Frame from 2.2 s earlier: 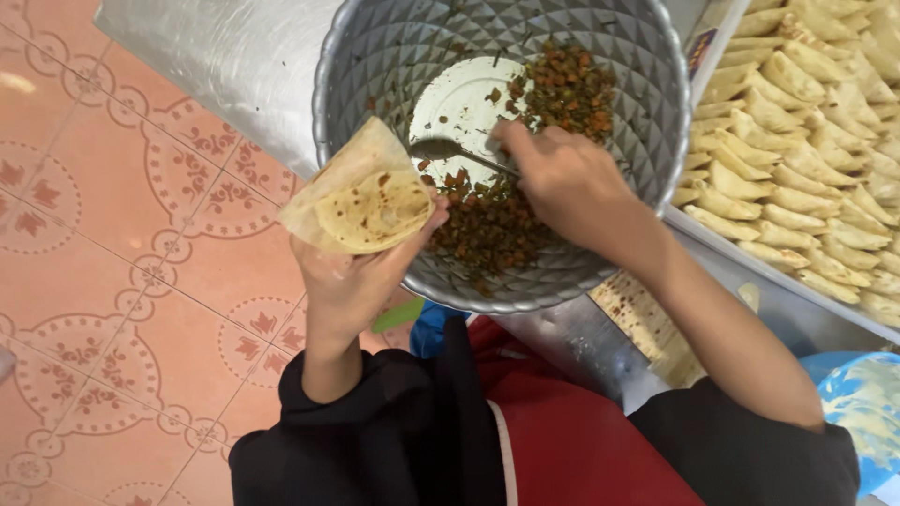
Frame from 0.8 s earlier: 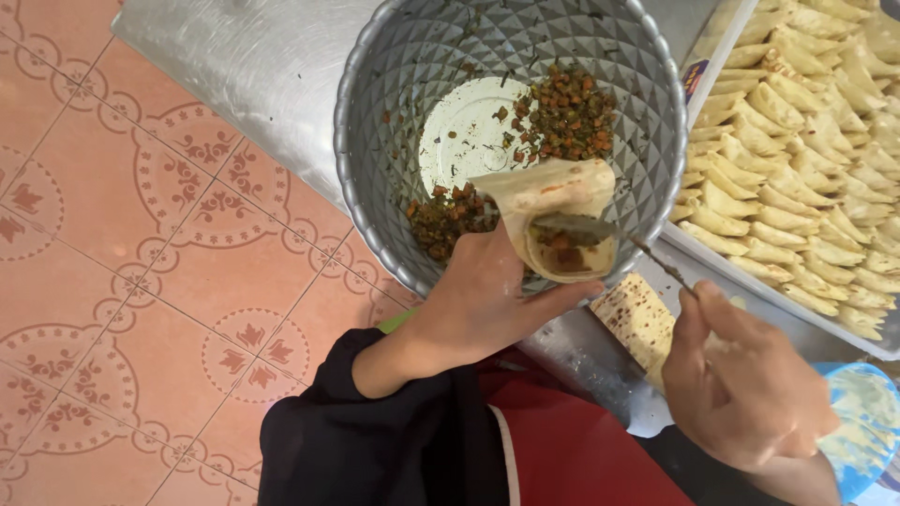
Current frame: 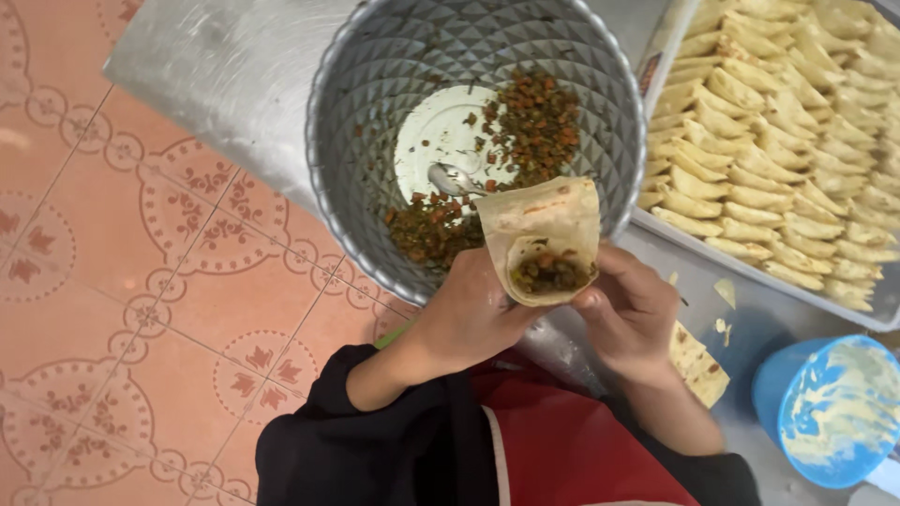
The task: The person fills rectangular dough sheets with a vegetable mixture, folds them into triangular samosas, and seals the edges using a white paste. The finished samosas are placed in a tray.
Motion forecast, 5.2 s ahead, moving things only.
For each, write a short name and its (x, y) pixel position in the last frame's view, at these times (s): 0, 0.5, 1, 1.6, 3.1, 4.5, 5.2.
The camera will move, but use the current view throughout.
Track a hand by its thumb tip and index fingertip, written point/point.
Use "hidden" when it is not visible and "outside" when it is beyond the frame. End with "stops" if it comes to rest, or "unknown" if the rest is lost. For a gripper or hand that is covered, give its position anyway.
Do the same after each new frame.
filled samosa wrapper: (543, 243) (634, 274) (694, 310) (712, 319) (709, 389) (687, 391) (720, 366)
left hand: (559, 292)/(558, 252) (613, 285)/(630, 259) (705, 421)/(719, 318) (693, 355)/(707, 334) (709, 390)/(712, 376) (667, 408)/(693, 374) (712, 395)/(727, 360)
right hand: (581, 295)/(579, 249) (649, 313)/(639, 272) (681, 345)/(696, 306) (718, 360)/(752, 333) (717, 396)/(749, 338) (853, 467)/(865, 422) outside

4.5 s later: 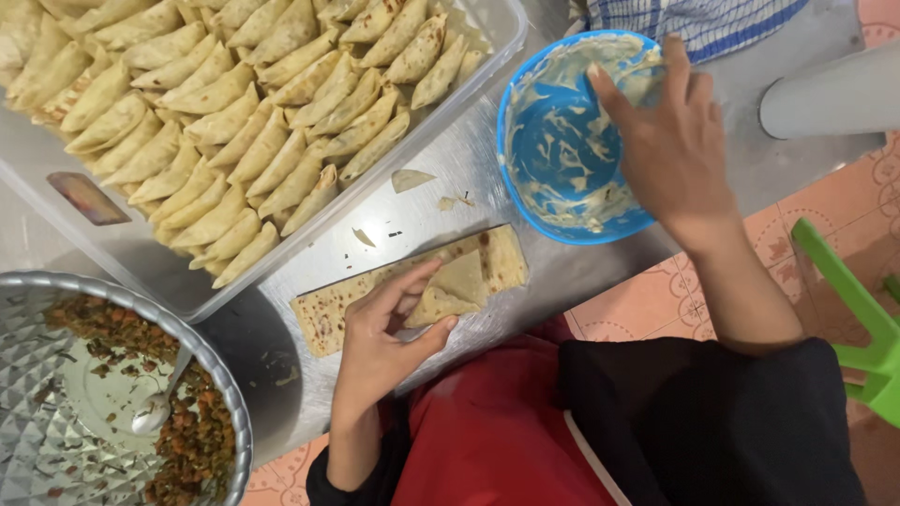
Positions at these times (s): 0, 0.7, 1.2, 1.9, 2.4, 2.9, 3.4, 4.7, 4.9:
filled samosa wrapper: (450, 290) (424, 260) (450, 262) (438, 291) (416, 287) (411, 285) (427, 294) (503, 48) (467, 43)
left hand: (452, 324)/(436, 273) (446, 290)/(424, 246) (475, 304)/(443, 230) (456, 338)/(425, 256) (429, 334)/(407, 245) (428, 330)/(403, 244) (437, 319)/(397, 248) (414, 95)/(398, 89) (418, 73)/(404, 56)
right hand: (645, 119)/(600, 81) (693, 100)/(657, 97) (484, 257)/(421, 284) (503, 222)/(436, 238) (494, 261)/(456, 270) (480, 306)/(441, 290) (480, 291)/(480, 243) (546, 50)/outside (504, 28)/outside

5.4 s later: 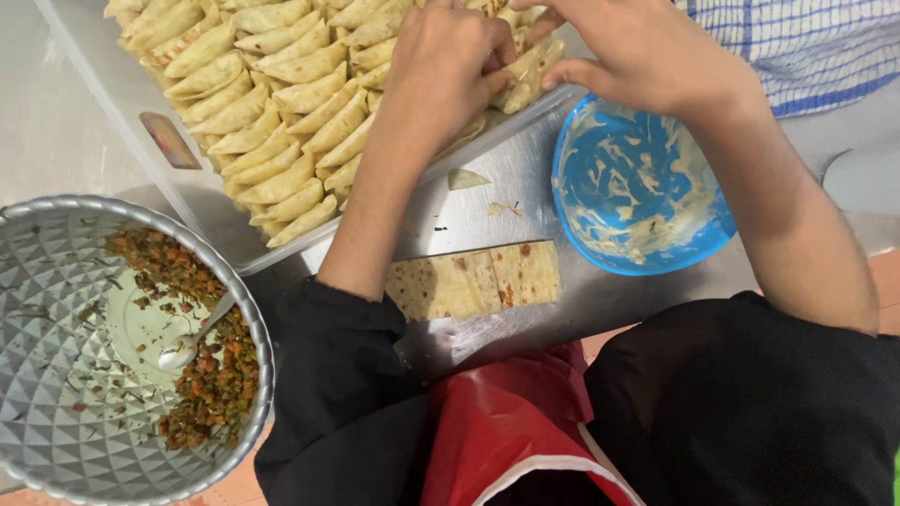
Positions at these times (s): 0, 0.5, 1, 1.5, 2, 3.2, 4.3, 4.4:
filled samosa wrapper: (532, 70) (499, 64) hidden hidden hidden hidden hidden hidden
rectangular dough sheet: (457, 284) (457, 284) (457, 284) (446, 283) (311, 377) (428, 323) (410, 303) (418, 304)
left hand: (507, 79)/(500, 64) (472, 62)/(459, 54) (442, 336)/(435, 324) (474, 306)/(432, 257) (274, 416)/(224, 396) (301, 398)/(288, 367) (394, 352)/(360, 302) (388, 363)/(344, 306)
right hand: (549, 76)/(529, 4) (527, 82)/(519, 13) (476, 273)/(459, 246) (474, 272)/(478, 251) (485, 276)/(494, 232) (558, 252)/(575, 213) (410, 316)/(422, 236) (419, 313)/(433, 228)

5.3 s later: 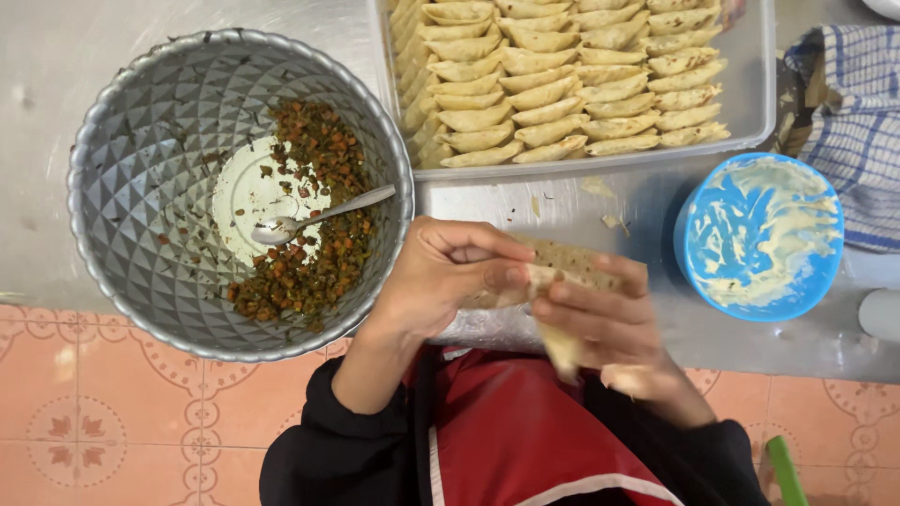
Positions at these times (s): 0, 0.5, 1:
rectangular dough sheet: (560, 281) (497, 267) (470, 373)
left hand: (517, 270)/(523, 249) (462, 307)/(461, 257) (432, 399)/(436, 364)
right hand: (563, 317)/(578, 303) (526, 289)/(579, 236) (533, 341)/(496, 334)

